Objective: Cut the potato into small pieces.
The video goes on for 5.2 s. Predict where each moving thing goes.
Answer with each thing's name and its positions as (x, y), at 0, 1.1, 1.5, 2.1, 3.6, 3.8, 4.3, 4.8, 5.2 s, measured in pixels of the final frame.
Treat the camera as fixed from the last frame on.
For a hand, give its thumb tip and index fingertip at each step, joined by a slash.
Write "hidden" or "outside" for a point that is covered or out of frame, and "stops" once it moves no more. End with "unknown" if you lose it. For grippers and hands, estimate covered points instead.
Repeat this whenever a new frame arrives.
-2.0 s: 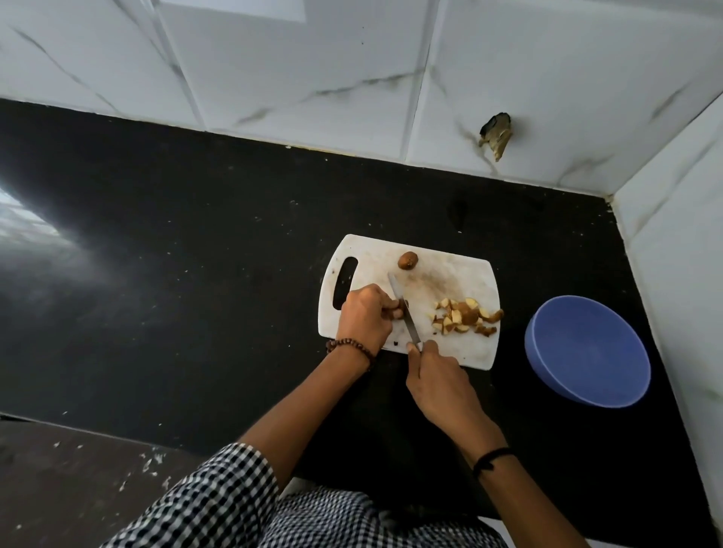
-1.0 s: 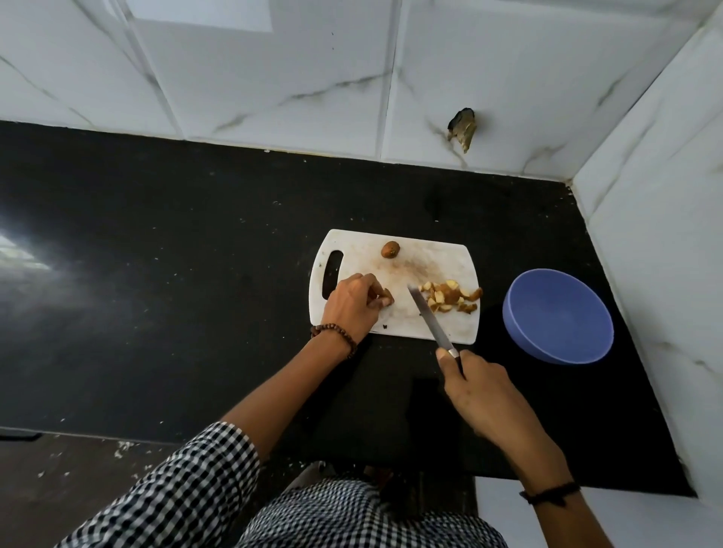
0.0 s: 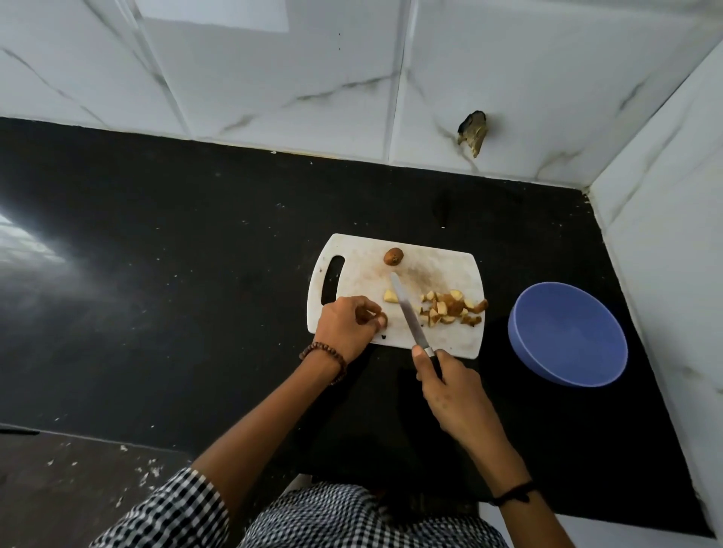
black-handled kitchen knife: (416, 327) (384, 314) (383, 310) (400, 350) (406, 337) (401, 335) (400, 330) (401, 335) (418, 362)
brown-skinned potato piece: (381, 320) (375, 307) (377, 305) (374, 308) (386, 316) stops
left hand: (385, 317)/(381, 310) (376, 306)/(373, 305) (374, 303)/(373, 301) (375, 305)/(371, 303) (389, 322)/(380, 313) (389, 322)/(379, 313) (382, 318)/(378, 315) stops
right hand: (416, 343)/(418, 371) (381, 339)/(391, 355) (381, 329)/(390, 348) (402, 375)/(408, 394) (407, 355)/(409, 385) (402, 352)/(407, 381) (401, 349)/(410, 367) (406, 356)/(416, 374) (424, 387)/(433, 405)

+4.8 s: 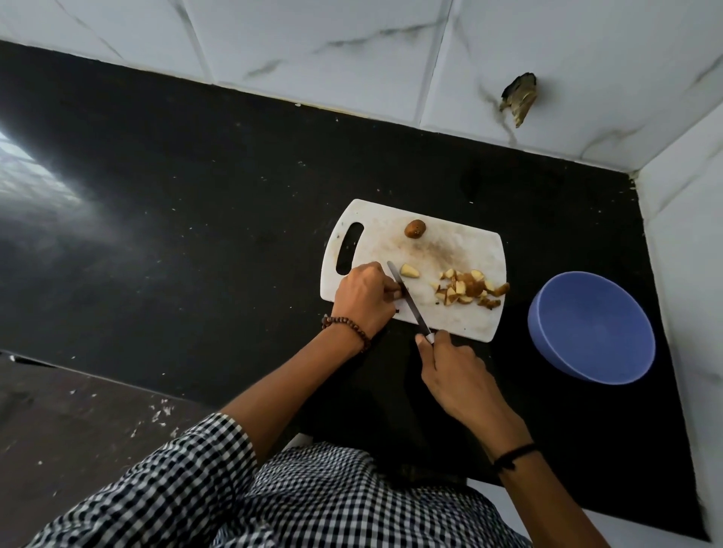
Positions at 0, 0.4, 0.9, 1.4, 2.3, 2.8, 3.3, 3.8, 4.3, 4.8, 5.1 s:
black-handled kitchen knife: (416, 312) (431, 341) (443, 347) (424, 273) (434, 272) (429, 263) (431, 258) (434, 266) (435, 284) (425, 285) (426, 287)
pale potato wedge: (410, 271) (410, 271) (410, 271) (410, 271) (410, 271) (405, 273) (404, 277) (400, 289) (406, 288) (402, 282) (408, 284)
left hand: (396, 289)/(394, 289) (396, 291)/(393, 288) (400, 291)/(393, 284) (397, 295)/(402, 283) (382, 270)/(388, 264) (411, 276)/(408, 266) (411, 291)/(404, 270) (404, 302)/(403, 278) (406, 285)/(402, 279) (401, 271)/(396, 277) (407, 282)/(407, 275)
right hand: (419, 334)/(427, 353) (434, 367)/(441, 385) (445, 371)/(453, 397) (418, 306)/(426, 298) (430, 285)/(438, 280) (426, 285)/(433, 286) (425, 284)/(433, 286) (427, 291)/(446, 281) (428, 302)/(427, 308) (419, 303)/(414, 322) (425, 302)/(419, 325)

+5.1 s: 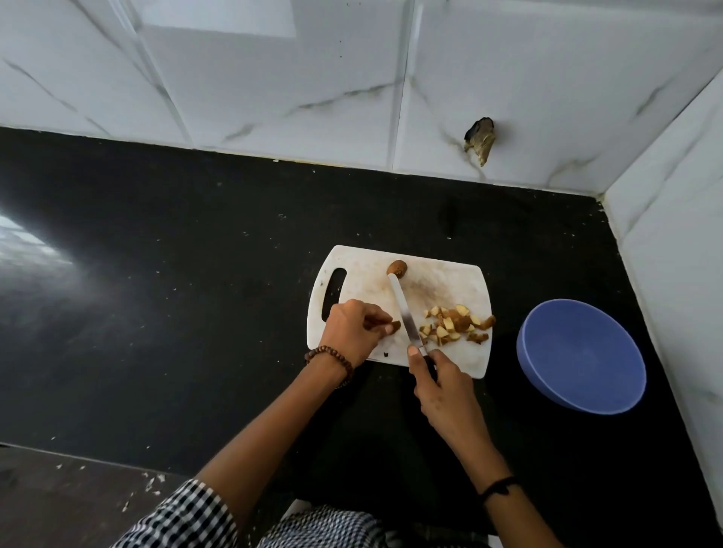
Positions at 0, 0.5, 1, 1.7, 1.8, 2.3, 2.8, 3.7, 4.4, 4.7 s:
black-handled kitchen knife: (411, 329) (408, 329) (412, 350) (419, 346) (412, 340) (404, 335) (406, 347) (445, 362) (458, 339) (458, 330)
pale potato wedge: (393, 327) (395, 325) (391, 323) (394, 326) (393, 327) (393, 326) (394, 324) (397, 325) (433, 327) hidden
left hand: (392, 325)/(391, 317) (390, 322)/(392, 314) (387, 321)/(389, 313) (393, 325)/(388, 317) (391, 324)/(389, 317) (387, 323)/(388, 315) (388, 322)/(388, 314) (404, 324)/(398, 312) (428, 323)/(433, 319) (420, 318)/(426, 308)
right hand: (411, 344)/(408, 368) (407, 344)/(410, 364) (414, 378)/(421, 386) (421, 371)/(421, 395) (414, 362)/(416, 380) (403, 351)/(412, 357) (411, 371)/(419, 378) (451, 385)/(451, 409) (455, 359)/(457, 387) (455, 351)/(457, 375)

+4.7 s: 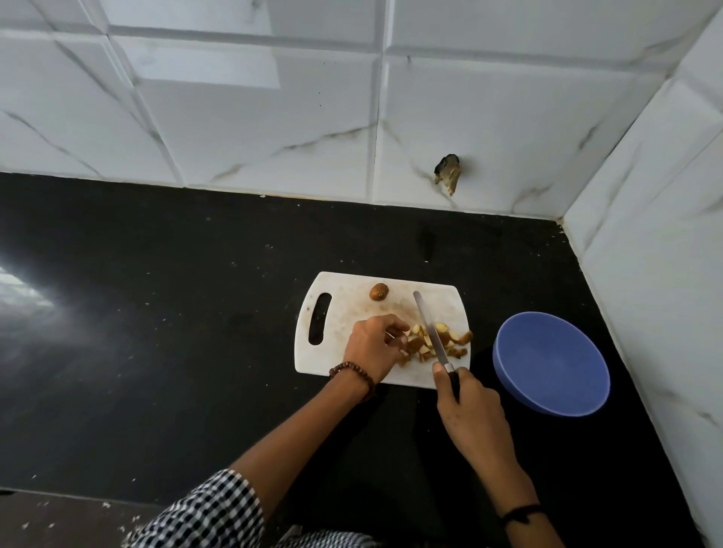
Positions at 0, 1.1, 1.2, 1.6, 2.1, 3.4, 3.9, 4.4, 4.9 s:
black-handled kitchen knife: (437, 345) (413, 319) (410, 324) (398, 339) (377, 347) (377, 379) (382, 400) (378, 384) (389, 351)
small whole brown potato: (378, 292) (381, 318) (375, 328) (369, 340) (366, 340) (372, 342) (369, 342) (363, 342) (358, 345)
left hand: (402, 336)/(407, 326) (382, 318)/(387, 302) (376, 329)/(379, 310) (369, 344)/(365, 325) (361, 339)/(368, 332) (363, 342)/(364, 336) (363, 343)/(369, 327) (359, 349)/(363, 333) (371, 348)/(356, 342)
right hand: (435, 365)/(439, 388) (410, 340)/(414, 349) (405, 342)/(410, 355) (398, 357)/(396, 379) (372, 363)/(375, 379) (370, 405)/(381, 413) (381, 426)/(392, 441) (375, 407)/(383, 429) (384, 371)/(394, 385)

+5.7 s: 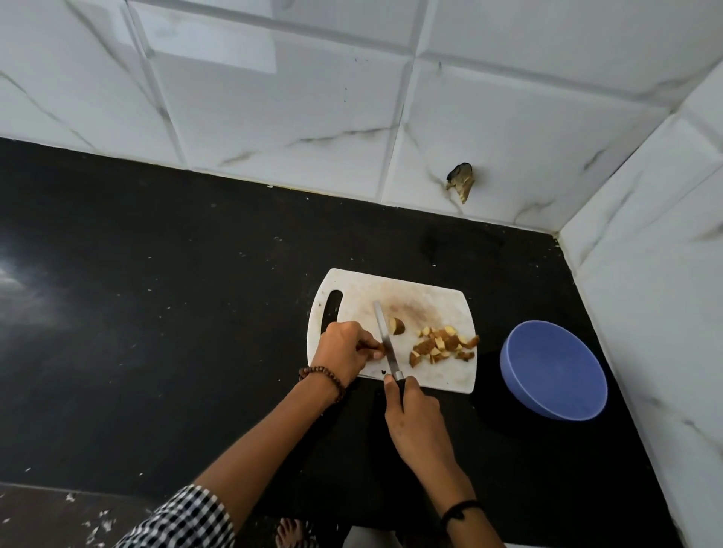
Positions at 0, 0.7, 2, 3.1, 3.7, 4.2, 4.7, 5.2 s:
black-handled kitchen knife: (390, 351) (382, 340) (407, 372) (392, 372) (411, 418) (397, 376) (390, 371) (397, 392)
right hand: (385, 373)/(389, 392) (380, 363)/(385, 375) (407, 395)/(414, 414) (386, 391)/(389, 413) (410, 442)/(414, 467) (393, 399)/(397, 420) (388, 394)/(393, 414) (396, 421)/(403, 437)

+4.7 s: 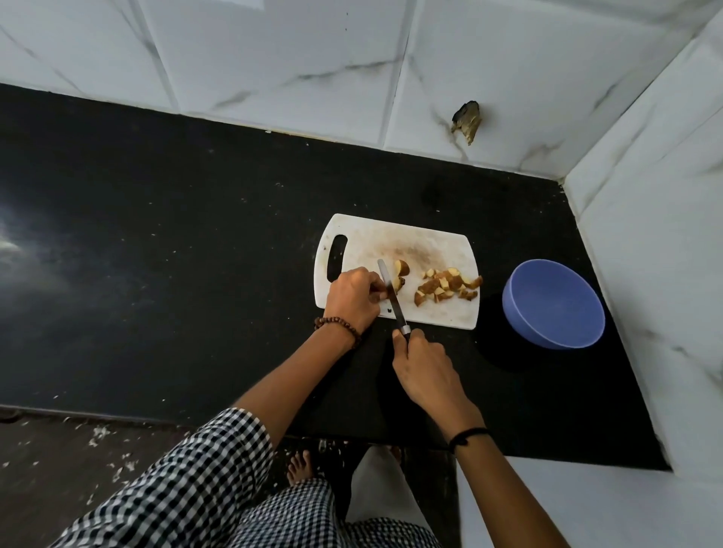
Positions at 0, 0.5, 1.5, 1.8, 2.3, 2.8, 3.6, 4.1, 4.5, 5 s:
black-handled kitchen knife: (396, 307) (403, 327) (432, 316) (429, 314) (396, 309) (385, 303) (377, 295) (393, 338) (420, 339) (395, 314)
small whole brown potato: (383, 293) (382, 288) (395, 272) (397, 268) (374, 289) (371, 287) (368, 288) (371, 287) (376, 289) (375, 293)
left hand: (378, 293)/(384, 288) (376, 291)/(382, 290) (409, 268)/(397, 271) (408, 275)/(397, 271) (377, 288)/(374, 279) (368, 286)/(371, 276) (367, 287)/(369, 280) (370, 288)/(369, 271) (374, 291)/(380, 279) (375, 291)/(376, 284)
right hand: (395, 328)/(399, 347) (403, 352)/(409, 368) (429, 343)/(429, 362) (426, 338)/(427, 359) (394, 329)/(396, 348) (381, 322)/(382, 345) (375, 316)/(383, 331) (394, 366)/(400, 379) (416, 364)/(417, 390) (391, 330)/(393, 353)

